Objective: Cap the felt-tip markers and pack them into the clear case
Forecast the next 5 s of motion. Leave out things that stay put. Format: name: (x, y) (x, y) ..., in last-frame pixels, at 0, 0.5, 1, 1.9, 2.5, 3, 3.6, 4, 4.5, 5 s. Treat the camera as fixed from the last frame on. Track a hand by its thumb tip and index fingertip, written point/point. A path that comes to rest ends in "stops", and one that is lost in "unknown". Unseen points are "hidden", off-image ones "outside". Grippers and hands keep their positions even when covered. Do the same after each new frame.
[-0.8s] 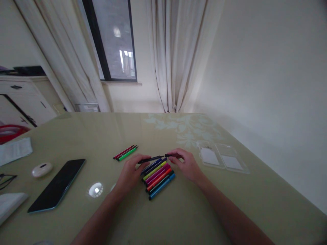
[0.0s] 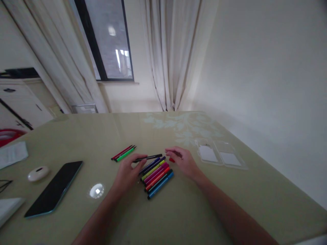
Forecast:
black marker: (149, 157) (145, 165) stops
bright green marker: (126, 154) (131, 151) (138, 153) (152, 162) (138, 154) (142, 163) stops
brown marker: (125, 153) (125, 153) (125, 153) (125, 153) (125, 153) (124, 152) (150, 155) (150, 158) (153, 160) (144, 153)
green marker cap: hidden (174, 156) (172, 149) (165, 160) (148, 151) (151, 156) stops
brown marker cap: (172, 159) (172, 159) (172, 159) (172, 159) (172, 159) (174, 156) (170, 152) (167, 154) (166, 157) (155, 148)
left hand: (145, 159)/(147, 156) (132, 156)/(134, 155) (134, 156)/(135, 155) (150, 164)/(153, 161) (137, 156)/(139, 153) (123, 154)/(123, 152) (144, 157)/(144, 156) (146, 159)/(147, 159) (148, 163)/(150, 162) (140, 155)/(140, 154)
right hand: (169, 152)/(165, 151) (177, 156)/(175, 157) (173, 153)/(173, 149) (165, 161)/(164, 158) (175, 150)/(175, 151) (174, 157)/(172, 158) (171, 153)/(168, 152) (169, 155)/(166, 153) (167, 158)/(164, 157) (169, 154)/(168, 152)

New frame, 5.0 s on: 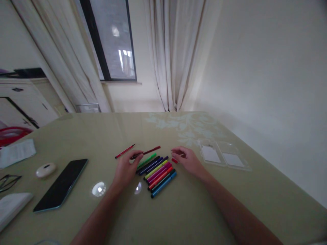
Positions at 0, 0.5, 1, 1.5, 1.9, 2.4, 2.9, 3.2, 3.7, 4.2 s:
red marker: (125, 151) (127, 150) (135, 158) (135, 152) (148, 157) (150, 160) (154, 161) (154, 160) (142, 155) hidden
brown marker cap: (157, 148) (150, 153) (150, 153) (150, 153) (150, 153) (150, 153) (150, 153) (150, 153) hidden hidden
red marker cap: (175, 161) (175, 158) (173, 151) (171, 153) (168, 154) (165, 157) (165, 159) (164, 159) (147, 152) hidden
left hand: (143, 155)/(143, 153) (127, 153)/(127, 152) (128, 154)/(129, 155) (131, 153)/(133, 155) (148, 159)/(149, 155) (150, 161)/(150, 159) (152, 162)/(153, 162) (151, 161)/(152, 159) (139, 155)/(139, 155) (153, 163)/(154, 154)
right hand: (171, 154)/(170, 152) (175, 159)/(174, 160) (173, 152)/(171, 151) (171, 154)/(171, 153) (169, 156)/(168, 154) (167, 158)/(166, 156) (166, 160)/(165, 158) (166, 160)/(163, 158) (156, 192)/(152, 161) (176, 149)/(178, 137)

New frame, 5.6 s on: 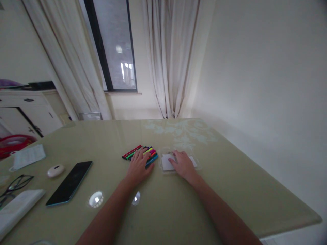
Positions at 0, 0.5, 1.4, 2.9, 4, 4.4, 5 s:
light blue marker: (152, 161) (152, 158) (169, 156) (167, 166) stops
dark green marker: (152, 158) (150, 159) (148, 162) (152, 157) (157, 154) (162, 159) (176, 156)
left hand: (152, 163)/(152, 155) (151, 160)/(150, 161) (166, 175)/(165, 168) (150, 161)/(150, 160) (155, 161)/(156, 157) (166, 167)/(166, 162) (173, 184)/(171, 170)
right hand: (171, 158)/(171, 154) (170, 158)/(170, 156) (173, 149)/(176, 146) (168, 157)/(167, 157) (164, 157)/(164, 155) (170, 150)/(170, 149) (178, 146)/(178, 146)

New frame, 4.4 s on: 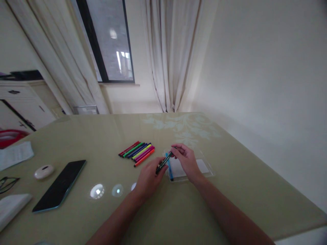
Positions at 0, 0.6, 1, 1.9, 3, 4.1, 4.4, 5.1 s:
dark green marker: (164, 163) (180, 159) (174, 165) (167, 156) stops
orange marker: (145, 158) (145, 158) (145, 158) (149, 155) (178, 153) (173, 164) (170, 159) (170, 159)
magenta marker: (145, 154) (145, 154) (145, 154) (145, 154) (145, 154) (145, 154) (149, 152) (158, 152)
left hand: (166, 166)/(166, 160) (174, 183)/(172, 168) (173, 183)/(174, 166) (145, 158)/(143, 157) (172, 175)/(175, 165) (172, 177)/(175, 166) (144, 157)/(143, 155) (154, 156)/(154, 157)
right hand: (171, 148)/(171, 147) (180, 143)/(180, 143) (171, 154)/(170, 150) (172, 154)/(170, 154) (179, 143)/(178, 148) (172, 159)/(173, 161) (173, 154)/(173, 158) (168, 154)/(169, 160)

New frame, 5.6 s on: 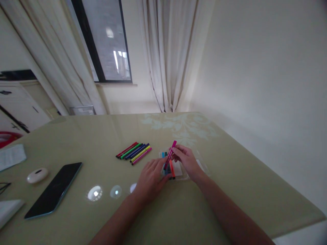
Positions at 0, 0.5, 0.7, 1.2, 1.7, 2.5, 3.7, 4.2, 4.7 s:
magenta marker: (170, 154) (172, 162) (170, 163) (171, 163) (171, 167) stops
pink marker: (142, 156) (142, 156) (142, 156) (142, 156) (147, 155) (176, 162) (173, 168) stops
yellow marker: (140, 154) (140, 154) (140, 154) (140, 154) (140, 154) (140, 154) (144, 152) (165, 158) (177, 158)
clear plastic case: (183, 164) (183, 164) (183, 164) (183, 164) (183, 164) (183, 164) (183, 164) (183, 164) (176, 165)
left hand: (170, 174)/(170, 160) (169, 181)/(173, 165) (168, 181)/(175, 168) (171, 181)/(175, 169) (141, 158)/(140, 160) (170, 183)/(171, 169) (138, 157)/(138, 155) (161, 164)/(161, 163) (170, 181)/(167, 166)
right hand: (172, 148)/(169, 151) (170, 156)/(170, 153) (171, 159)/(170, 154) (172, 162)/(170, 163) (170, 157)/(169, 159) (173, 153)/(173, 149) (172, 156)/(172, 160) (166, 154)/(166, 159) (175, 151)/(176, 151)

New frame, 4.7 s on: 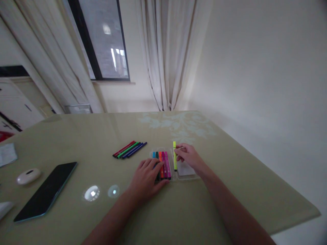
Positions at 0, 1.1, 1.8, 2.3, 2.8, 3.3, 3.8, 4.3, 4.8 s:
yellow marker: (175, 157) (170, 162) (168, 161) (164, 166) stops
purple marker: (137, 150) (137, 150) (137, 150) (137, 150) (139, 148) (164, 156) (172, 160) (168, 165) (168, 165)
clear plastic case: (174, 164) (171, 164) (171, 164) (171, 164) (167, 165) stops
left hand: (168, 180)/(166, 164) (167, 181)/(174, 172) (167, 180)/(174, 172) (145, 156)/(148, 154) (133, 152)/(131, 155) (161, 166)/(159, 168) (168, 181)/(168, 165) (167, 180)/(171, 170) (134, 154)/(133, 149)
right hand: (174, 150)/(175, 150) (171, 160)/(170, 158) (170, 159)/(166, 158) (168, 159)/(165, 158) (166, 162)/(162, 161) (168, 151)/(166, 157) (171, 150)/(170, 152) (168, 162)/(168, 161) (168, 158)/(167, 160)

